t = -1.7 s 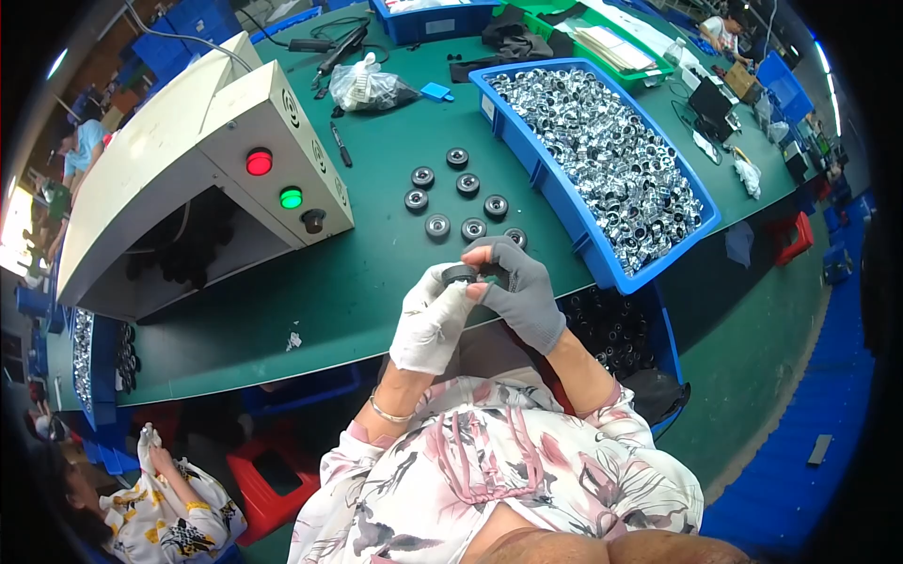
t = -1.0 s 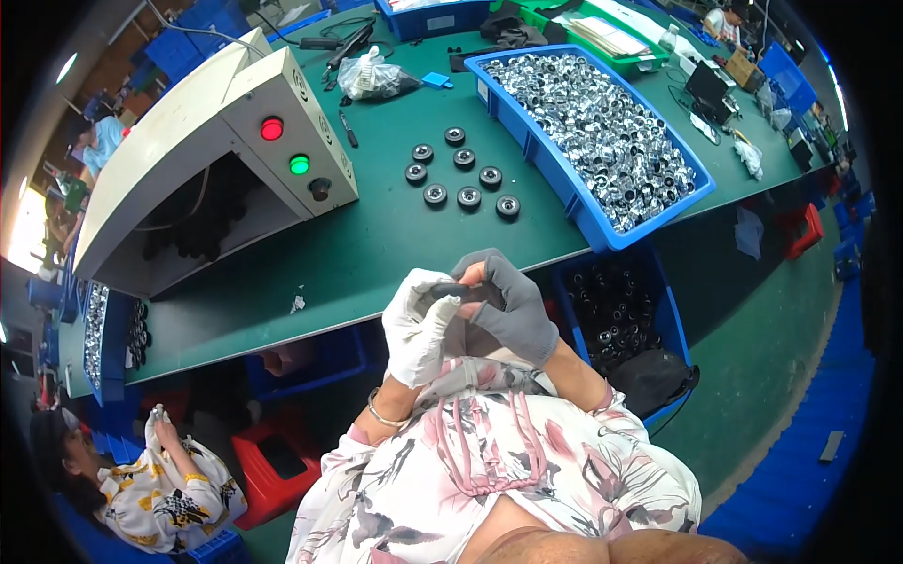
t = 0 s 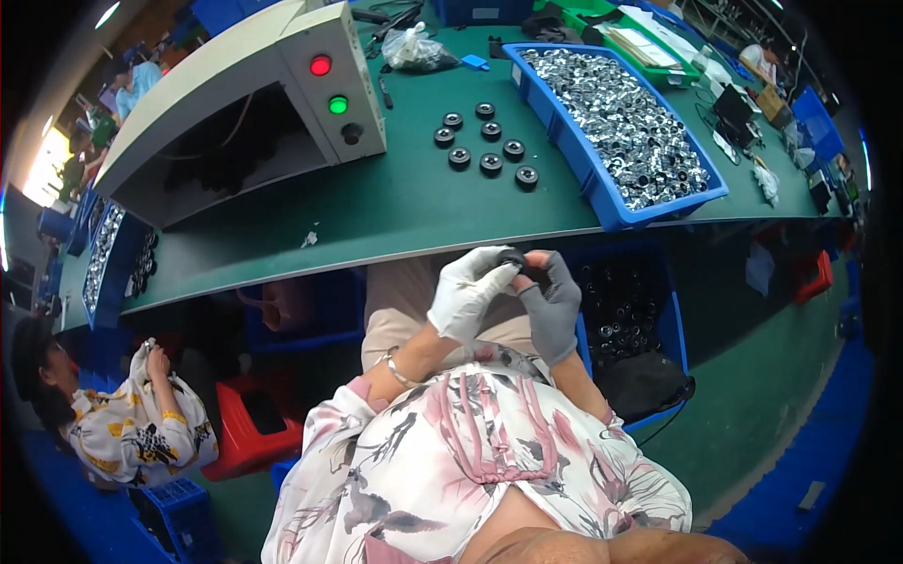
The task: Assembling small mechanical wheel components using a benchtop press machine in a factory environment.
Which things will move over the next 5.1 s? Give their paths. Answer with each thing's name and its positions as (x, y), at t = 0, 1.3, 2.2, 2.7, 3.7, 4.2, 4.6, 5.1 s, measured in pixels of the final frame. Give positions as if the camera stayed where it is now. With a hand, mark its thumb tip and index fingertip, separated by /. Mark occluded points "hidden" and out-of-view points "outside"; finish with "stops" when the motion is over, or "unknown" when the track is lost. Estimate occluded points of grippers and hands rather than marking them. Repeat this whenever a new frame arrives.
black wheel with chrome hub: (512, 261) (450, 265) (440, 223) (445, 215) (441, 209) stops
left hand: (510, 270)/(515, 257) (455, 271)/(451, 259) (441, 229)/(438, 212) (450, 228)/(446, 213) (435, 217)/(440, 208) (429, 211)/(424, 192) (428, 207)/(448, 193) (421, 198)/(444, 198)
right hand: (517, 278)/(521, 261) (464, 260)/(454, 257) (460, 226)/(457, 212) (458, 208)/(453, 209) (444, 225)/(438, 194) (440, 220)/(439, 186) stops

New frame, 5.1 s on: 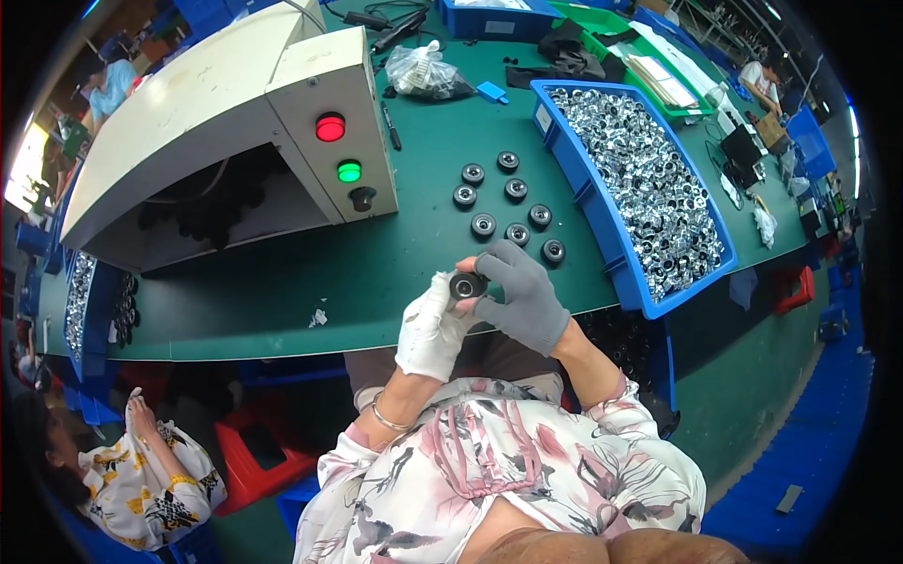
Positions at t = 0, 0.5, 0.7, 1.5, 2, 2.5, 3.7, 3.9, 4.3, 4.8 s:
black wheel with chrome hub: (467, 286) (466, 294) (468, 297) (459, 300) (461, 301) (452, 292) (450, 298) (439, 249) (438, 226) (438, 226)
left hand: (443, 279)/(466, 274) (441, 283)/(459, 277) (442, 285)/(457, 278) (458, 301)/(453, 287) (451, 301)/(450, 279) (446, 295)/(444, 276) (426, 291)/(429, 274) (306, 262)/(304, 242) (259, 206)/(259, 188) (268, 205)/(258, 193)
right hand: (465, 309)/(468, 268) (462, 315)/(464, 275) (459, 318)/(466, 278) (478, 308)/(477, 301) (476, 303)/(471, 300) (467, 301)/(465, 285) (452, 317)/(446, 276) (444, 264)/(441, 235) (491, 223)/(492, 198) (652, 200)/(658, 197)

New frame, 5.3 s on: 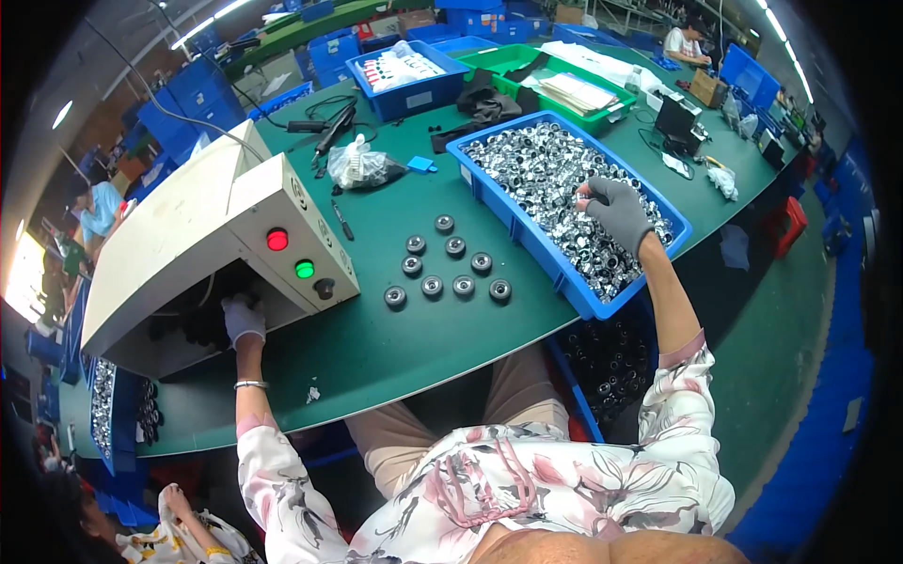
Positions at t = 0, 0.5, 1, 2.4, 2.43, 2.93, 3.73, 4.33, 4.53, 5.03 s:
black rubber tire: hidden (369, 368) (414, 356) (430, 344) (430, 346) (409, 347) (423, 334) (425, 339) (421, 337) (428, 335)
chrome wheel hub: (581, 197) (444, 363) (448, 355) hidden hidden (443, 333) (429, 331) (432, 341) stops
left hand: (260, 307)/(250, 299) (364, 374)/(362, 358) (404, 363)/(404, 344) (438, 364)/(426, 350) (437, 365)/(426, 351) (407, 353)/(409, 342) (422, 338)/(432, 329) (427, 345)/(435, 336) (422, 342)/(428, 332) (428, 341)/(429, 326)
right hand: (582, 205)/(585, 200) (458, 348)/(438, 351) (423, 371)/(432, 362) (439, 347)/(433, 348) (437, 350)/(435, 350) (445, 337)/(429, 328) (445, 341)/(429, 317) (445, 349)/(433, 330) (443, 345)/(428, 329) (448, 345)/(446, 313)

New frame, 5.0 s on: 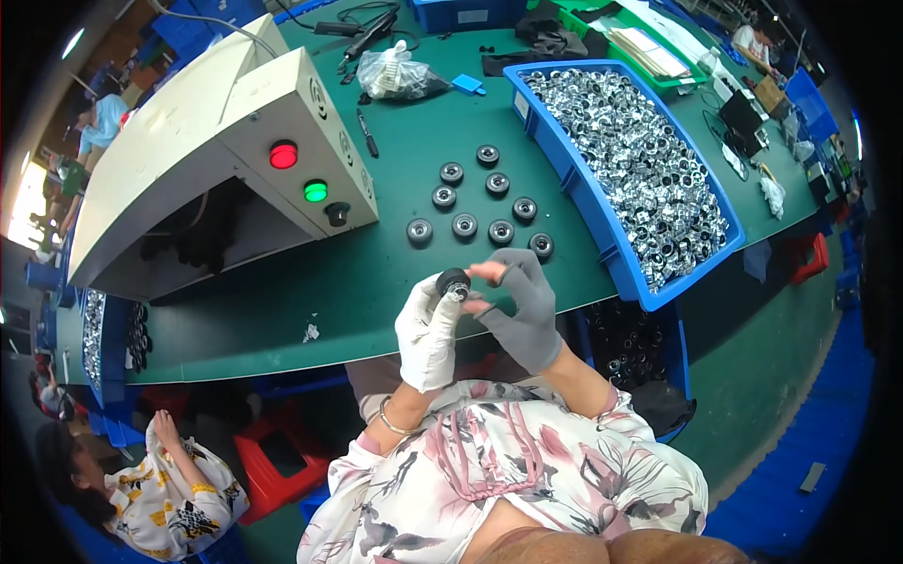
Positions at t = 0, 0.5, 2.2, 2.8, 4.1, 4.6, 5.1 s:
black rubber tire: (453, 285) (477, 285) (470, 279) (461, 279) (465, 284) (457, 280) (455, 279)
chrome wheel hub: (457, 292) (482, 291) (473, 282) (462, 282) (465, 288) hidden hidden
left hand: (452, 294)/(455, 274) (468, 291)/(478, 277) (469, 281)/(468, 272) (471, 285)/(468, 267) (466, 289)/(465, 273) (467, 287)/(463, 271) (455, 283)/(451, 268)
right hand: (474, 301)/(480, 266) (490, 306)/(493, 281) (480, 295)/(483, 278) (485, 290)/(478, 275) (481, 295)/(480, 273) (484, 285)/(475, 269) (476, 287)/(468, 265)

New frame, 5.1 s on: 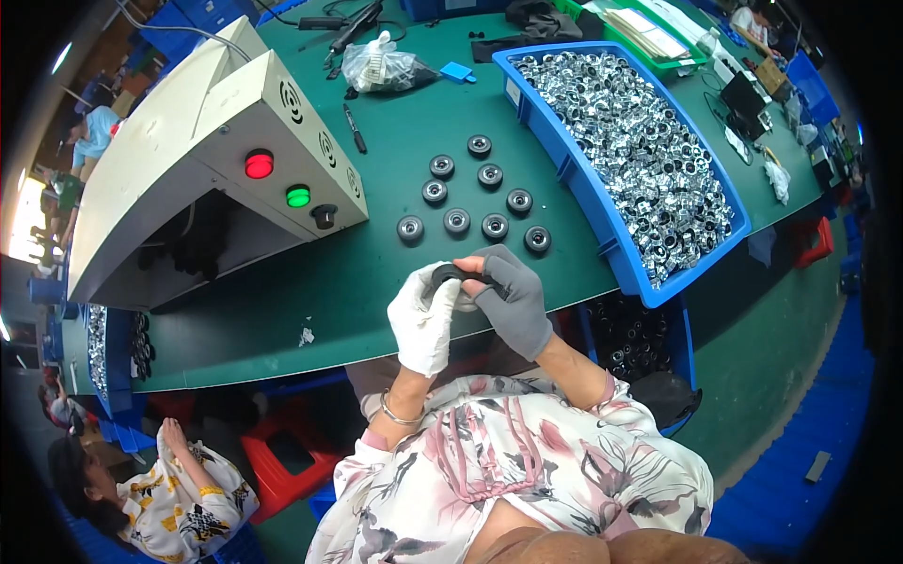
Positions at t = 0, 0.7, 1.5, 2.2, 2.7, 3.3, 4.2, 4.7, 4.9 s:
black rubber tire: (449, 276) (458, 279) (466, 278) (475, 289) (479, 296) (456, 294) (422, 312) (446, 266) (455, 249)
chrome wheel hub: hidden (459, 280) (467, 285) (473, 289) (479, 296) (458, 294) (422, 315) (445, 265) (454, 247)
left hand: (450, 280)/(445, 264) (436, 278)/(450, 274) (466, 292)/(456, 265) (454, 290)/(455, 273) (453, 288)/(466, 280) (434, 293)/(453, 293) (428, 308)/(440, 291) (231, 228)/(227, 212) (219, 227)/(218, 216)
right hand: (471, 285)/(461, 262) (463, 296)/(456, 257) (475, 302)/(469, 266) (472, 310)/(472, 264) (465, 316)/(480, 279) (455, 314)/(453, 273) (435, 329)/(422, 290) (469, 256)/(476, 227) (485, 249)/(500, 224)

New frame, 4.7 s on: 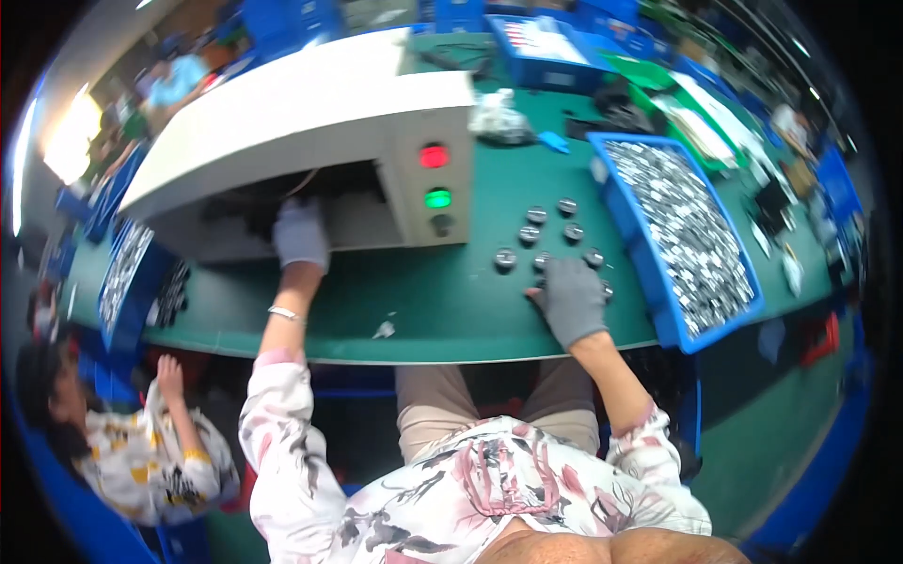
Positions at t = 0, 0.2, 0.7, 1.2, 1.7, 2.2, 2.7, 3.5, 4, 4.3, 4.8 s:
chrome wheel hub: (527, 292) (535, 279) stops
black rubber tire: hidden hidden (318, 247) (501, 310) (529, 311) (521, 319) stops
left hand: (312, 217)/(311, 202) (294, 214)/(295, 204) (329, 248)/(326, 243) (494, 312)/(506, 306) (527, 318)/(526, 295) (525, 328)/(524, 303) (522, 329)/(514, 316) (520, 334)/(522, 327) (512, 323)/(519, 314) (517, 327)/(518, 305) (517, 328)/(518, 305)
right hand: (534, 295)/(546, 271) (555, 288)/(572, 269) (659, 223)/(665, 215) (629, 278)/(616, 268) (538, 337)/(541, 326) (536, 331)/(533, 330) (539, 320)/(525, 316) (532, 328)/(531, 332) (532, 331)/(530, 324) (527, 338)/(535, 331) (522, 339)/(536, 333)

